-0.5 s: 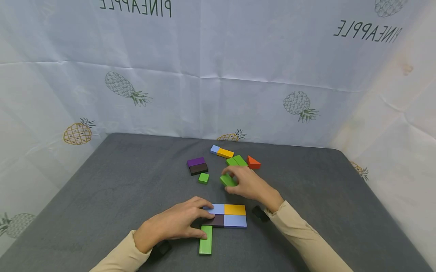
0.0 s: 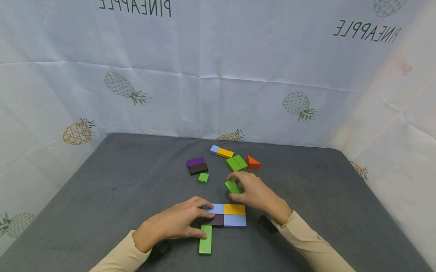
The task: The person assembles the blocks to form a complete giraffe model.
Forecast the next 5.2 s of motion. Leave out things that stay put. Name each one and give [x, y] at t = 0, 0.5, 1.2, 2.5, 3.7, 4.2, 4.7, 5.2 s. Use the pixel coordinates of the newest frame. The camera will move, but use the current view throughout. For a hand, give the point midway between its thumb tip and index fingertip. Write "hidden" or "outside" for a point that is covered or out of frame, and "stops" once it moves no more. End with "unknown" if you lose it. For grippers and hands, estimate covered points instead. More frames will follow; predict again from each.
long green block: [233, 187] [237, 196] [242, 209] [247, 236] [243, 240] stops
right hand: [228, 190] [232, 199] [237, 212] [240, 242] [240, 244] [237, 241] [244, 223] [249, 208]

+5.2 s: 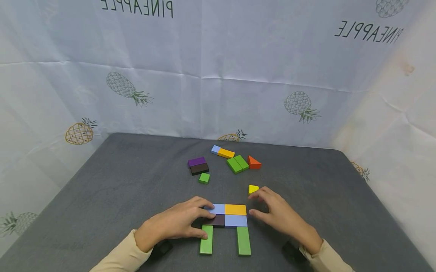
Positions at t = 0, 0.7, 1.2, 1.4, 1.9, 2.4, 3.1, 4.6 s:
yellow square block: [253, 190] [253, 190] [253, 192] [253, 192] [250, 194] [244, 201] [232, 214] [210, 253]
right hand: [250, 208] [251, 197] [253, 195] [253, 196] [250, 198] [243, 206] [231, 220] [207, 261]

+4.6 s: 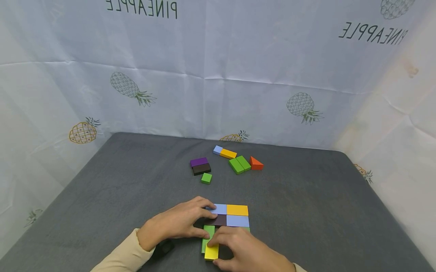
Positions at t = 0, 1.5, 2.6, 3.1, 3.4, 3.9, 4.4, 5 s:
yellow square block: [212, 252] [207, 262] stops
right hand: [209, 261] [207, 270] [213, 253] [219, 238] [222, 225] [219, 202] [214, 190] [209, 184]

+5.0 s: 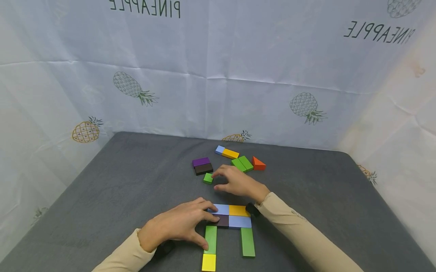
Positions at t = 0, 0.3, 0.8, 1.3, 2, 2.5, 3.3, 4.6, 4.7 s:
green square block: [208, 178] [208, 178] [209, 179] [214, 179] [226, 180] [234, 184] [241, 194] [247, 226] [249, 228]
right hand: [212, 184] [209, 183] [207, 184] [211, 182] [224, 184] [232, 189] [239, 199] [245, 230] [246, 233]

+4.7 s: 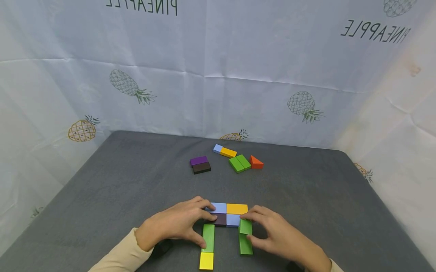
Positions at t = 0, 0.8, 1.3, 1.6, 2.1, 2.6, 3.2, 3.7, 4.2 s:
green square block: [246, 227] [247, 252] [248, 263] stops
right hand: [243, 231] [244, 258] [247, 270] [247, 271] [243, 271] [244, 268] [245, 263] [245, 261] [246, 242]

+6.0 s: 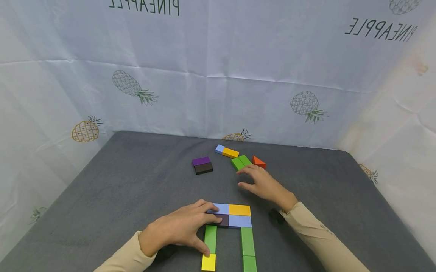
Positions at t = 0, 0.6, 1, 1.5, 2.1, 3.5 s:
long green block: [238, 164] [238, 164] [238, 164] [238, 166] [236, 168] [252, 185]
right hand: [238, 182] [234, 173] [235, 170] [236, 170] [233, 172] [249, 185]

